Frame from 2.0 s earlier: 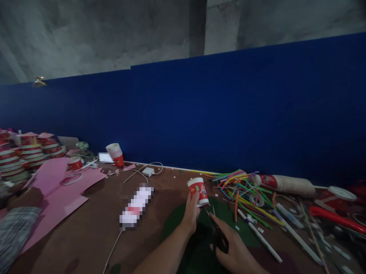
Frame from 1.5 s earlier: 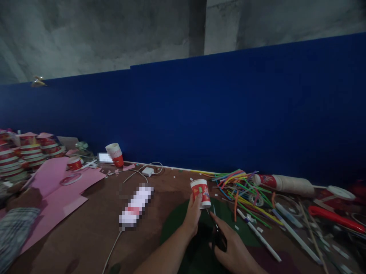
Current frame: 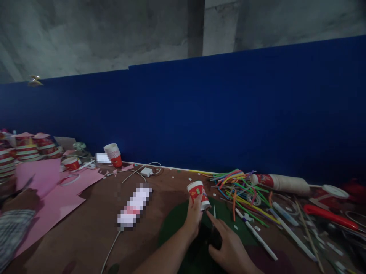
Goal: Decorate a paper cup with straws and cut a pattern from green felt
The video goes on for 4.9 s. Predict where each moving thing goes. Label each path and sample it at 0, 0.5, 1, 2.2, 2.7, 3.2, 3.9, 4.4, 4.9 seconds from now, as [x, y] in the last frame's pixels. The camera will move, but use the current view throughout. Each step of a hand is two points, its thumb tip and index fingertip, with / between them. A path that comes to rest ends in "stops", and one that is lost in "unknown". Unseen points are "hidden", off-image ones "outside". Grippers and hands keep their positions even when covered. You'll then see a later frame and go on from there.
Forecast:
red and white paper cup: [198, 196] [199, 194] hidden [200, 195] [200, 195] [202, 193] [198, 191] [209, 198] [213, 201]
black-handled scissors: [214, 231] [214, 230] [215, 230] [215, 231] [215, 230] [216, 223] [227, 215] [227, 200] [224, 205]
right hand: [214, 245]/[206, 213] [215, 245]/[207, 212] [215, 245]/[207, 212] [212, 242]/[206, 212] [212, 242]/[207, 212] [210, 232]/[206, 207] [223, 220]/[220, 190] [218, 200]/[220, 182] [219, 207]/[216, 185]

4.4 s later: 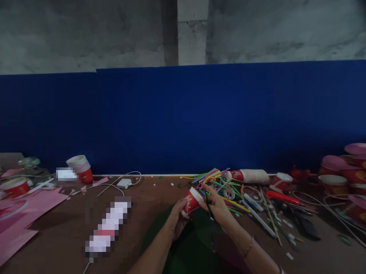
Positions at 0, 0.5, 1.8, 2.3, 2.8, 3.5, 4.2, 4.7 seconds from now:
red and white paper cup: [192, 202] [194, 205] [182, 200] [190, 204] [189, 202] stops
black-handled scissors: [208, 202] [205, 207] [211, 218] [208, 227] [209, 227] [205, 229] stops
left hand: [187, 200]/[190, 201] [201, 214]/[189, 193] [175, 195]/[175, 194] [186, 203]/[186, 203] [187, 204]/[187, 203] [188, 204]/[187, 203] [188, 205]/[187, 204] [191, 206]/[192, 207]
right hand: [198, 203]/[200, 185] [200, 210]/[196, 188] [208, 232]/[198, 198] [208, 238]/[194, 204] [210, 238]/[195, 207] [207, 235]/[194, 208] [205, 236]/[193, 211] [208, 234]/[194, 207]

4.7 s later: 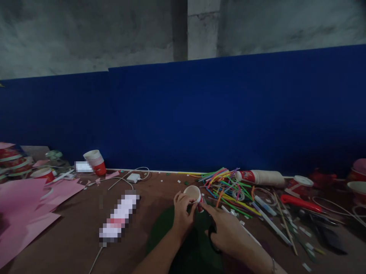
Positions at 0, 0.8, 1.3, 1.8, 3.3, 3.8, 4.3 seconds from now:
red and white paper cup: [193, 198] [191, 194] [202, 205] [203, 203] [188, 197] [192, 198] [196, 201]
black-handled scissors: [211, 225] [206, 222] [218, 205] [219, 208] hidden [221, 239] [221, 239]
thin wooden stick: [285, 221] [285, 221] [285, 221] [285, 221] [285, 221] [293, 218] [301, 215]
left hand: [197, 203]/[198, 204] [199, 203]/[181, 185] [203, 218]/[200, 190] [208, 218]/[195, 188] [193, 200]/[178, 183] [197, 204]/[183, 183] [201, 209]/[191, 188]
right hand: [214, 232]/[200, 204] [207, 230]/[199, 200] [216, 206]/[215, 181] [216, 209]/[211, 184] unknown

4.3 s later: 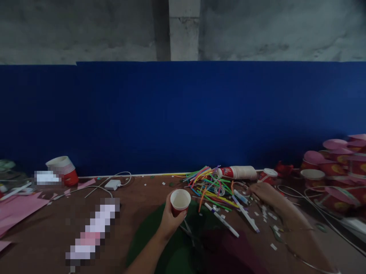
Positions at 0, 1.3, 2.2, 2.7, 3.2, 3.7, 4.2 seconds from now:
red and white paper cup: [180, 203] [180, 208] [195, 220] [186, 208] [178, 203] [170, 197] [171, 198]
thin wooden stick: [269, 204] [210, 215] [197, 227] [181, 202] [202, 196] [194, 214] [188, 231]
left hand: [185, 211]/[175, 190] [187, 211]/[180, 196] [199, 232]/[192, 205] [196, 219]/[186, 202] unknown
right hand: [246, 183]/[249, 193] [198, 209]/[195, 217] [199, 192]/[197, 203] [203, 186]/[202, 194] [221, 177]/[219, 186] [195, 212]/[189, 216] [187, 230]/[184, 237]

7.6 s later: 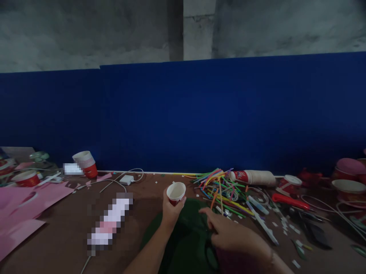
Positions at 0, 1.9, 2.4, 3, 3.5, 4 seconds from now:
red and white paper cup: [176, 194] [189, 201] stops
black-handled scissors: [208, 237] [192, 215] [195, 221] [197, 215] [199, 221] [196, 216]
left hand: [184, 197]/[173, 186] [195, 212]/[190, 192] stops
right hand: [212, 230]/[198, 215] [200, 210]/[187, 198] [203, 214]/[189, 200] [202, 213]/[188, 199] [205, 216]/[189, 199] [201, 214]/[187, 200]

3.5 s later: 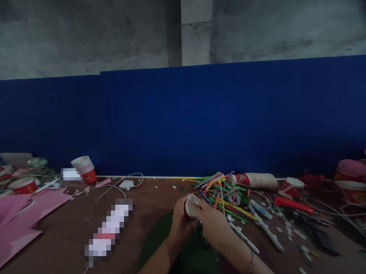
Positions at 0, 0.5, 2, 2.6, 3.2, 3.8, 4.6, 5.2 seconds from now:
red and white paper cup: [192, 206] [192, 207] [192, 207] [191, 208] [192, 209] [178, 199] [184, 202] [186, 204]
black-handled scissors: [202, 228] [199, 223] [201, 233] [204, 224] [198, 224] [204, 236] [203, 240] [203, 240]
thin wooden stick: [222, 199] [222, 199] [222, 199] [222, 199] [222, 199] [222, 199] [224, 195] [201, 212]
left hand: [196, 216]/[191, 196] [196, 216]/[192, 197] [196, 216]/[192, 197] [199, 215]/[192, 199] [198, 218]/[196, 203] [185, 201]/[175, 191] [191, 207]/[181, 193] [192, 209]/[182, 193]
right hand: [207, 223]/[191, 205] [204, 220]/[189, 206] [206, 223]/[190, 205] [208, 216]/[193, 205] [204, 216]/[192, 205] [210, 227]/[200, 221] [229, 203]/[219, 196] [209, 219]/[197, 220]

